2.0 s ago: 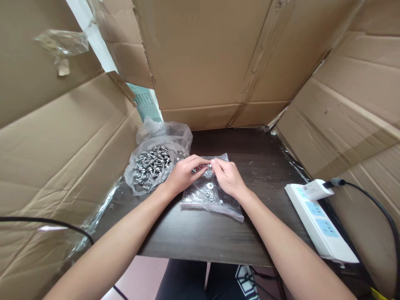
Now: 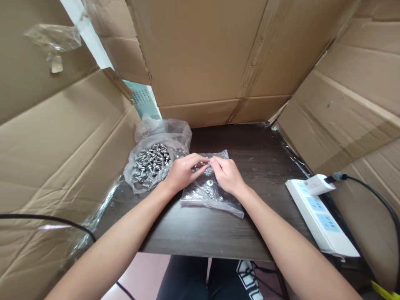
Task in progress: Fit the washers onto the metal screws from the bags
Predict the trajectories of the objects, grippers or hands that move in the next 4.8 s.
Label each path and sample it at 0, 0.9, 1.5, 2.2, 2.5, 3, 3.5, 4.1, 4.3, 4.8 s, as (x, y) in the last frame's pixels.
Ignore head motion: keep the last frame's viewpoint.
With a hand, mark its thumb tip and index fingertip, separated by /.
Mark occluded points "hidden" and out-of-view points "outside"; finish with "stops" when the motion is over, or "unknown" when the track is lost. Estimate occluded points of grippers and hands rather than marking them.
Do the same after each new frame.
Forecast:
left hand: (207, 166)/(209, 163) (207, 166)/(209, 162) (208, 166)/(209, 163) (207, 165)/(208, 161) (207, 164)/(208, 160) (206, 164)/(207, 161) (207, 165)/(209, 158) (205, 164)/(208, 153) stops
right hand: (211, 159)/(215, 171) (212, 162)/(217, 171) (211, 161)/(214, 170) (210, 159)/(214, 170) (210, 158)/(215, 170) (209, 159)/(213, 168) (210, 156)/(216, 170) (206, 164)/(207, 154) (205, 163)/(207, 154) (209, 157)/(209, 149)

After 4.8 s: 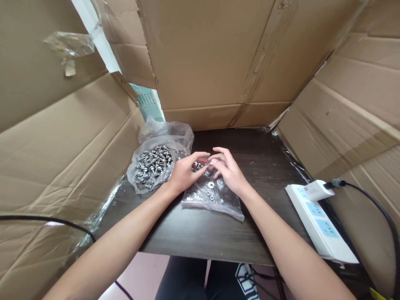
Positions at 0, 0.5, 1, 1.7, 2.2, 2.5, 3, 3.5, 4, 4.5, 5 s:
right hand: (211, 159)/(212, 152) (210, 162)/(212, 152) (214, 157)/(213, 159) (212, 159)/(211, 158) (212, 161)/(210, 157) (212, 162)/(208, 159) (210, 167)/(207, 158) (212, 164)/(206, 159) (212, 161)/(207, 159) (212, 164)/(209, 156) (212, 162)/(207, 160)

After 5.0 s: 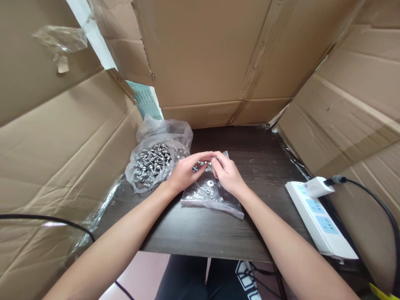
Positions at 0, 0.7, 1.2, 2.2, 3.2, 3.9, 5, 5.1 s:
left hand: (206, 165)/(214, 154) (207, 166)/(213, 154) (208, 166)/(213, 155) (207, 166)/(212, 155) (208, 168)/(214, 153) (209, 170)/(212, 159) (208, 169)/(210, 163) (208, 169)/(210, 164)

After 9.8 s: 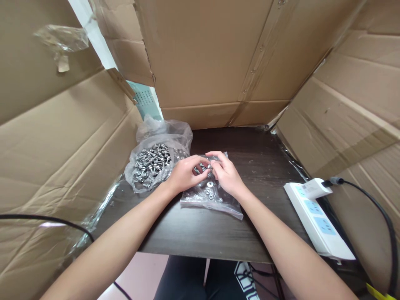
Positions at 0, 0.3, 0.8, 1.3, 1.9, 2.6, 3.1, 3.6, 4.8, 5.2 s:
metal screw with washers: (208, 166) (209, 166) (209, 167) (208, 166) (208, 166) (208, 165) (195, 161) hidden hidden hidden
left hand: (207, 170)/(210, 166) (209, 171)/(210, 168) (209, 171)/(207, 169) (209, 172)/(206, 170) (208, 171)/(205, 169) (208, 171)/(210, 163) (197, 163)/(194, 162) (165, 148)/(160, 145) (206, 171)/(208, 169) (205, 167)/(212, 163)
right hand: (211, 162)/(205, 157) (211, 162)/(206, 158) (211, 163)/(206, 158) (210, 161)/(204, 161) (210, 162)/(205, 161) (210, 160)/(205, 159) (211, 160)/(206, 159) (215, 157)/(211, 156) (213, 185)/(210, 183) (213, 186)/(210, 184)

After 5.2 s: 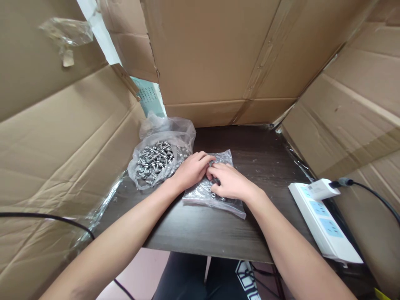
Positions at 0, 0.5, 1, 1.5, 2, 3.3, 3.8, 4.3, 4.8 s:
small metal lock washer: hidden hidden (211, 172) (213, 166) (211, 162) (203, 161) (207, 161) stops
flat silver washer: hidden hidden hidden hidden hidden (211, 189) (215, 160) stops
left hand: (208, 165)/(215, 161) (205, 163)/(212, 150) (204, 165)/(208, 153) (203, 168)/(211, 157) (205, 167)/(212, 157) (202, 162)/(207, 154) (204, 166)/(208, 159) stops
right hand: (216, 184)/(212, 182) (213, 174)/(218, 173) (214, 172)/(211, 170) (214, 169)/(213, 167) (211, 165)/(209, 159) (215, 191)/(208, 192) (214, 161)/(215, 159) (212, 164)/(212, 160) (211, 161)/(212, 159)

